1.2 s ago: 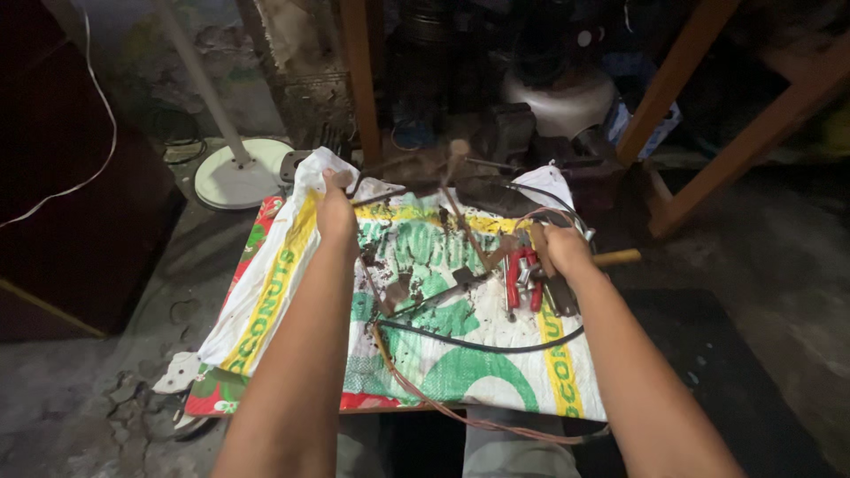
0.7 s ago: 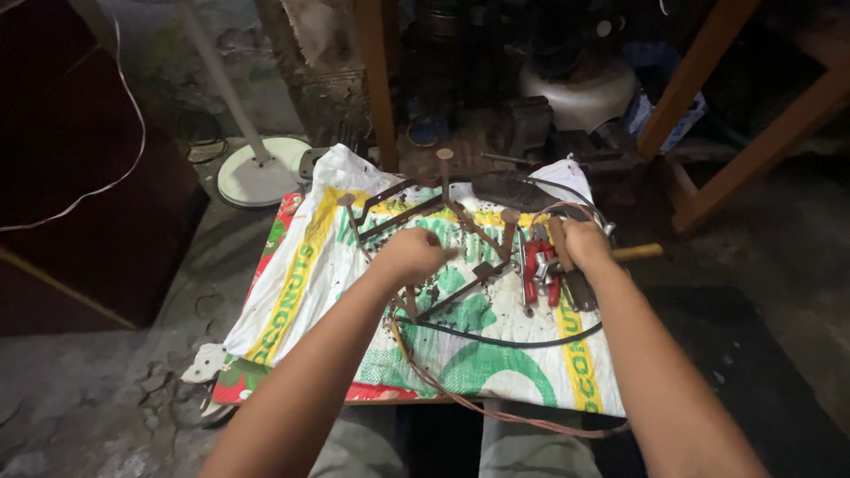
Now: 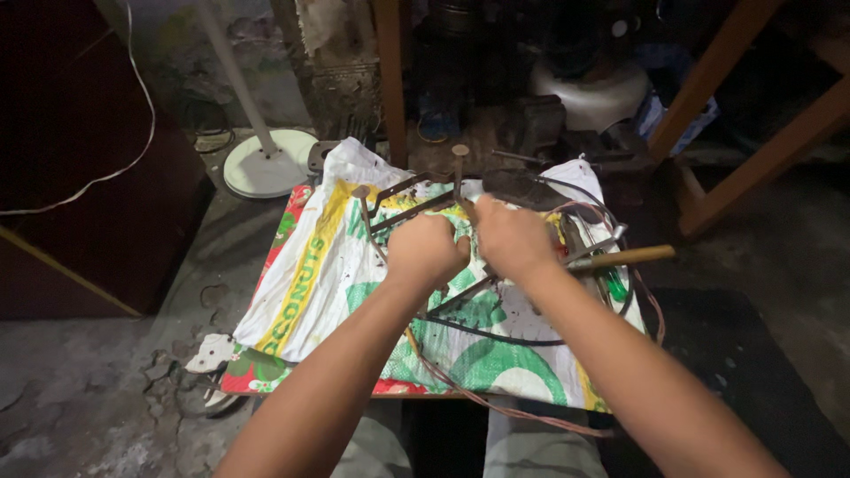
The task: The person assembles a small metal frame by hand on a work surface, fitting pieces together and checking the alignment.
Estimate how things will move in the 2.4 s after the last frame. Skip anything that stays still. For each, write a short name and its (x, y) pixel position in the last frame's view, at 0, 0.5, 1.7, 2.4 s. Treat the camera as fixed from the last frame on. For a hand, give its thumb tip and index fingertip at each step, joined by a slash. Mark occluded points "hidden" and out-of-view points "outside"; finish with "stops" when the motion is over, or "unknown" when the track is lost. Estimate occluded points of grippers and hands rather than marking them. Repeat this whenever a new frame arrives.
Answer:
left hand: (463, 242)/(443, 252) (460, 242)/(447, 248) (424, 225)/(419, 250) (421, 227)/(415, 247)
right hand: (486, 222)/(490, 215) (495, 269)/(491, 262) (481, 258)/(476, 257) (483, 254)/(480, 252)

